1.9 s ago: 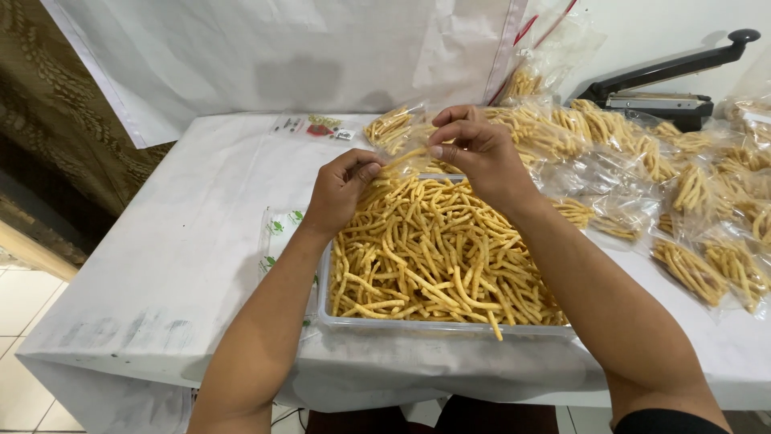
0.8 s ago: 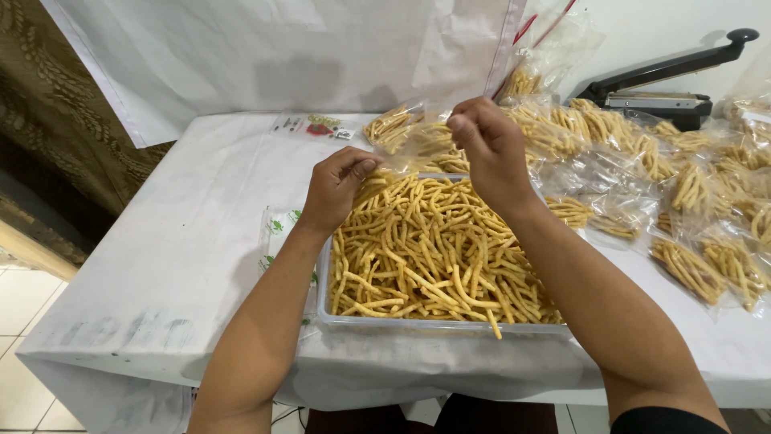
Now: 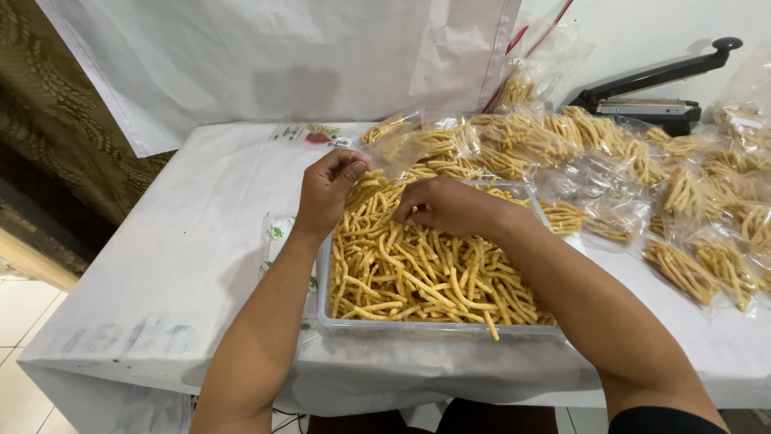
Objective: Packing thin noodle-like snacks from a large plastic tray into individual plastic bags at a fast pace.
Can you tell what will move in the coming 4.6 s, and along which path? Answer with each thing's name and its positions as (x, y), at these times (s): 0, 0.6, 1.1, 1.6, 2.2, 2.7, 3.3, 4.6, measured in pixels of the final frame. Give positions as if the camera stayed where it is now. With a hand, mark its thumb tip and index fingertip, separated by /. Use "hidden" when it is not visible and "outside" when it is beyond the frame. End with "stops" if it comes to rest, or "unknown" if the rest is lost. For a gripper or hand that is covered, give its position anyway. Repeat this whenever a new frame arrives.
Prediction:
clear plastic bag: (390, 149) (388, 149) (397, 154) (398, 158) (392, 165) (392, 171) (394, 179) (396, 168)
yellow snack stick: hidden hidden (481, 110) (410, 154) (395, 162) hidden hidden hidden
left hand: (363, 161)/(367, 162) (359, 158)/(364, 160) (371, 166)/(373, 168) (370, 163)/(378, 164) (371, 164)/(382, 162) (374, 168)/(387, 162) (386, 187)/(391, 180) (386, 199)/(384, 181)
right hand: (404, 220)/(398, 224) (420, 222)/(416, 220) (515, 94)/(527, 93) (427, 142)/(437, 137) (413, 156)/(424, 155) (395, 189)/(380, 165) (411, 192)/(387, 187) (468, 117)/(485, 89)

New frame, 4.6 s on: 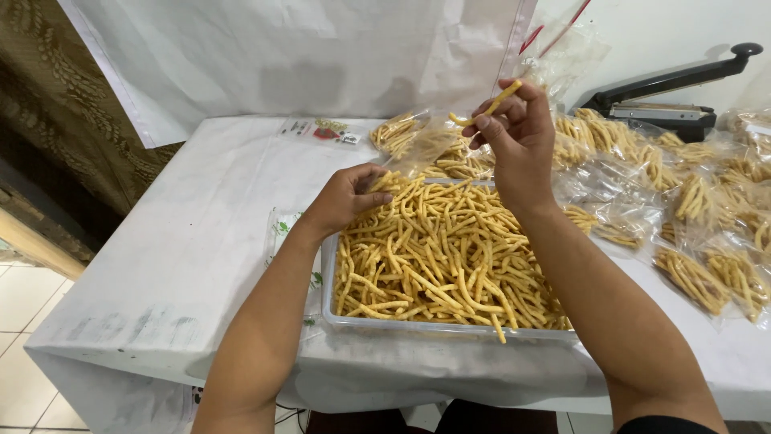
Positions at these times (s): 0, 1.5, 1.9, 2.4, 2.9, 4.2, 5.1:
clear plastic bag: (405, 166) (394, 176) (391, 179) (399, 177) (391, 160) (396, 168) (398, 178)
yellow snack stick: (490, 107) (387, 177) (379, 184) hidden hidden hidden hidden
yellow snack stick: hidden hidden hidden hidden hidden (480, 118) (398, 171)
left hand: (394, 197)/(393, 178) (396, 199)/(398, 185) (401, 199)/(403, 191) (394, 200)/(398, 184) (379, 196)/(376, 187) (383, 214)/(387, 197) (396, 206)/(399, 193)
right hand: (481, 116)/(499, 88) (423, 149)/(407, 158) (394, 189)/(392, 173) (395, 199)/(386, 195) (460, 119)/(455, 132) (493, 111)/(496, 105) (417, 158)/(424, 145)

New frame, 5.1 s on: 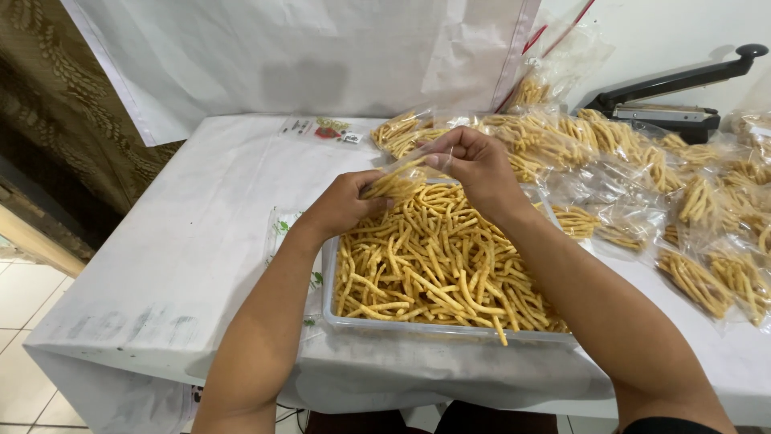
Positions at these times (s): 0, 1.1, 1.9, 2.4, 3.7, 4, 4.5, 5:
clear plastic bag: (400, 177) (386, 181) (389, 166) (375, 149) (392, 156) (393, 162) (386, 168) (385, 172)
yellow snack stick: hidden hidden hidden hidden (439, 114) (402, 152) hidden hidden
left hand: (398, 205)/(401, 193) (396, 203)/(398, 191) (390, 206)/(381, 168) (375, 185)/(371, 162) (384, 195)/(382, 174) (389, 203)/(383, 177) (387, 200)/(382, 181) (385, 205)/(383, 187)
right hand: (420, 157)/(426, 144) (401, 183)/(391, 164) (388, 147)/(393, 142) (408, 168)/(404, 171) (464, 85)/(462, 84) (433, 121)/(433, 114) (405, 133)/(397, 149) (404, 162)/(405, 151)

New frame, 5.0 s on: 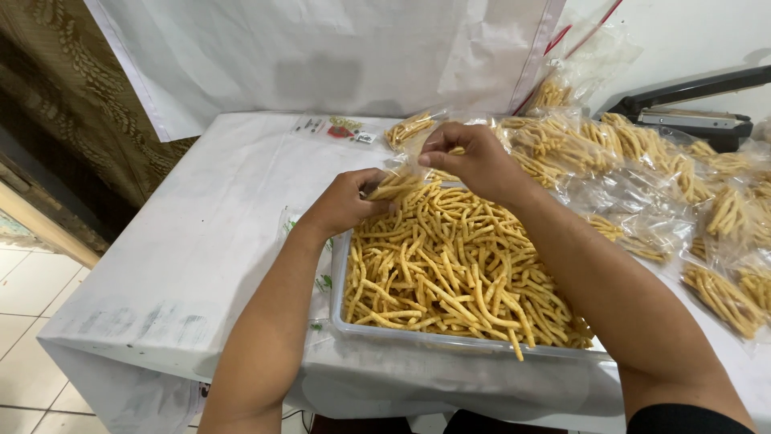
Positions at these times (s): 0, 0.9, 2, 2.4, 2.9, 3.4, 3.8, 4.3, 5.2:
clear plastic bag: (400, 176) (382, 151) (400, 168) (397, 172) (399, 164) (390, 154) (391, 158) (404, 165) (409, 166)
yellow snack stick: hidden hidden hidden hidden hidden hidden hidden (494, 86) (467, 143)
left hand: (399, 209)/(397, 191) (385, 186)/(378, 166) (395, 203)/(392, 183) (395, 206)/(393, 184) (394, 200)/(393, 183) (392, 185)/(385, 161) (393, 185)/(385, 164) (399, 196)/(394, 166) (396, 195)/(390, 169)
right hand: (420, 166)/(422, 155) (426, 170)/(422, 166) (425, 151)/(427, 141) (416, 134)/(394, 153) (429, 136)/(438, 144) (415, 193)/(395, 188) (409, 198)/(391, 195) (491, 92)/(503, 91) (472, 147)/(465, 135)

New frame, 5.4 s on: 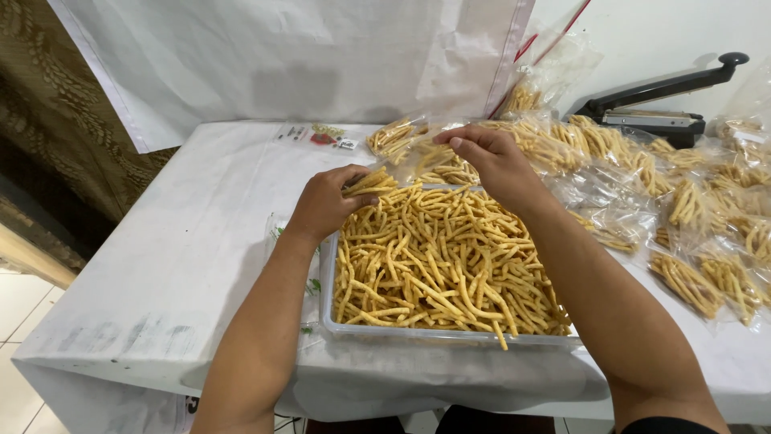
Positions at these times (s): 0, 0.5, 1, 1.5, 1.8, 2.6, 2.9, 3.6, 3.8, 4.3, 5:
clear plastic bag: (392, 171) (393, 171) (390, 177) (383, 179) (382, 169) (364, 154) (379, 159) (388, 168) (391, 167) (398, 181) (387, 180)
yellow snack stick: (431, 148) (402, 160) (382, 172) hidden hidden hidden hidden hidden hidden hidden hidden
yellow snack stick: hidden hidden hidden hidden hidden hidden (435, 169) (441, 156) (434, 147) (394, 181) hidden
left hand: (379, 198)/(373, 173) (378, 196)/(373, 173) (380, 197)/(375, 176) (381, 197)/(374, 175) (378, 194)/(371, 173) (366, 177)/(352, 161) (374, 182)/(362, 165) (381, 191)/(371, 169) (381, 195)/(373, 170) (386, 199)/(381, 177) (384, 196)/(380, 176)
right hand: (452, 140)/(436, 139) (435, 150)/(435, 137) (412, 156)/(411, 151) (398, 183)/(384, 177) (434, 145)/(439, 146) (385, 188)/(381, 180) (443, 159)/(447, 124) (457, 146)/(451, 132) (458, 147)/(457, 136) (413, 179)/(410, 163) (411, 171)/(394, 162)

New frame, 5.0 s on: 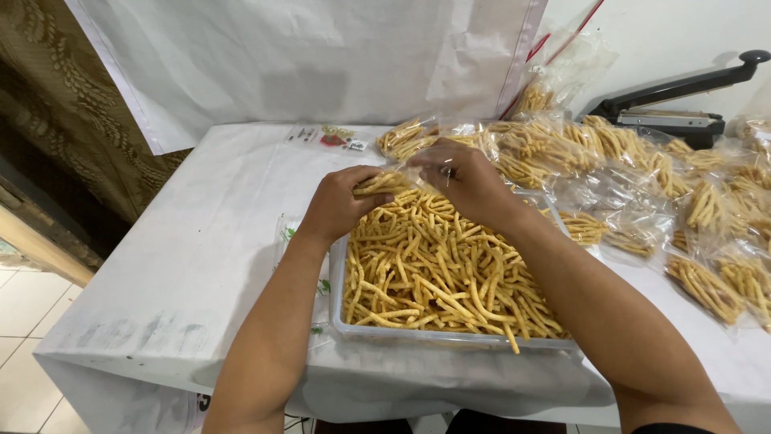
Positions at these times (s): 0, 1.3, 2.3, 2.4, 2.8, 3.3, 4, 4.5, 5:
clear plastic bag: (398, 180) (373, 156) (376, 152) (376, 152) (390, 160) (409, 169) (411, 180) stops
yellow snack stick: hidden hidden hidden hidden (490, 108) (423, 158) (401, 178) hidden hidden
left hand: (394, 196)/(391, 176) (373, 172)/(374, 160) (373, 170)/(370, 155) (376, 172)/(371, 156) (382, 178)/(377, 160) (398, 192)/(395, 166) (397, 198)/(396, 174) stops
right hand: (422, 171)/(405, 162) (415, 214)/(381, 203) (403, 219)/(393, 218) (404, 216)/(398, 212) (496, 108)/(510, 92) (460, 140)/(462, 129) (433, 168)/(437, 158) (444, 163)/(414, 165) (423, 183)/(416, 164)

